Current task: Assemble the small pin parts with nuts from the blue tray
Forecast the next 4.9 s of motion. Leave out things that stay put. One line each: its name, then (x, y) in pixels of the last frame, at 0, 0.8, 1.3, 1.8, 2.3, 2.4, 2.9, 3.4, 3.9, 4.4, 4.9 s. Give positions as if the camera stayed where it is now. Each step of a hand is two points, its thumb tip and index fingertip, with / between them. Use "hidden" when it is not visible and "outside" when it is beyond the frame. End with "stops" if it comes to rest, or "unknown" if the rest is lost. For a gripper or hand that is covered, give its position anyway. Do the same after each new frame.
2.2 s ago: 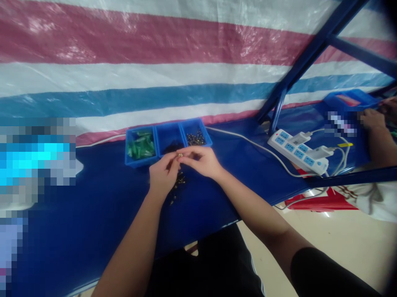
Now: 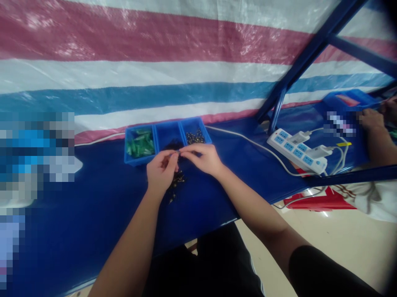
small black and brass pin: hidden hidden hidden (184, 161) (182, 153) stops
left hand: (176, 155)/(177, 153) (162, 151)/(168, 150) (157, 150)/(163, 150) (166, 152)/(171, 152) (181, 159)/(180, 153) (180, 158)/(179, 153) (177, 156)/(175, 151) (176, 157)/(176, 153) (177, 157)/(176, 150) (177, 157)/(176, 153) (177, 157)/(177, 153)
right hand: (183, 154)/(179, 152) (198, 140)/(198, 139) (187, 164)/(180, 164) (186, 162)/(186, 164) (183, 154)/(184, 156) (182, 154)/(183, 155) (181, 154)/(182, 149) stops

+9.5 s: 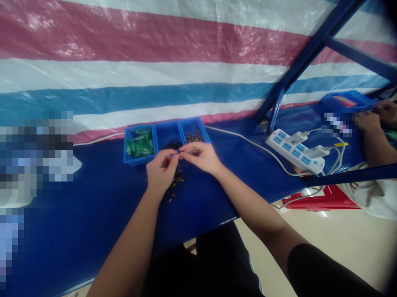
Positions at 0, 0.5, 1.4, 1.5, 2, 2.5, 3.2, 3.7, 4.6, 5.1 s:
left hand: (177, 157)/(175, 153) (177, 158)/(178, 155) (170, 154)/(171, 149) (170, 154)/(172, 150) (170, 154)/(172, 149) (167, 153)/(169, 149) (173, 155)/(172, 149) (175, 155)/(174, 149) stops
right hand: (181, 156)/(180, 151) (180, 156)/(180, 153) (186, 148)/(183, 146) (184, 150)/(182, 148) (182, 150)/(181, 146) (181, 165)/(179, 163) (181, 154)/(181, 154) (183, 149)/(183, 151) stops

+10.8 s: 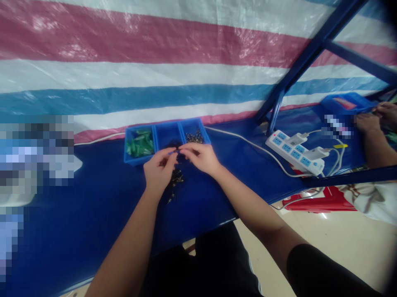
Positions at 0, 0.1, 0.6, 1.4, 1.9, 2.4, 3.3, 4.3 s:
left hand: (176, 155)/(174, 149) (176, 155)/(174, 148) (175, 155)/(173, 149) (178, 156)/(176, 151) (176, 155)/(176, 149) (178, 156)/(175, 149) (175, 155)/(173, 151) (162, 150)/(160, 150)
right hand: (181, 152)/(179, 149) (181, 152)/(179, 150) (181, 153)/(178, 150) (180, 155)/(175, 150) (179, 154)/(176, 149) (178, 153)/(179, 154) (181, 152)/(180, 149) (182, 165)/(179, 162)

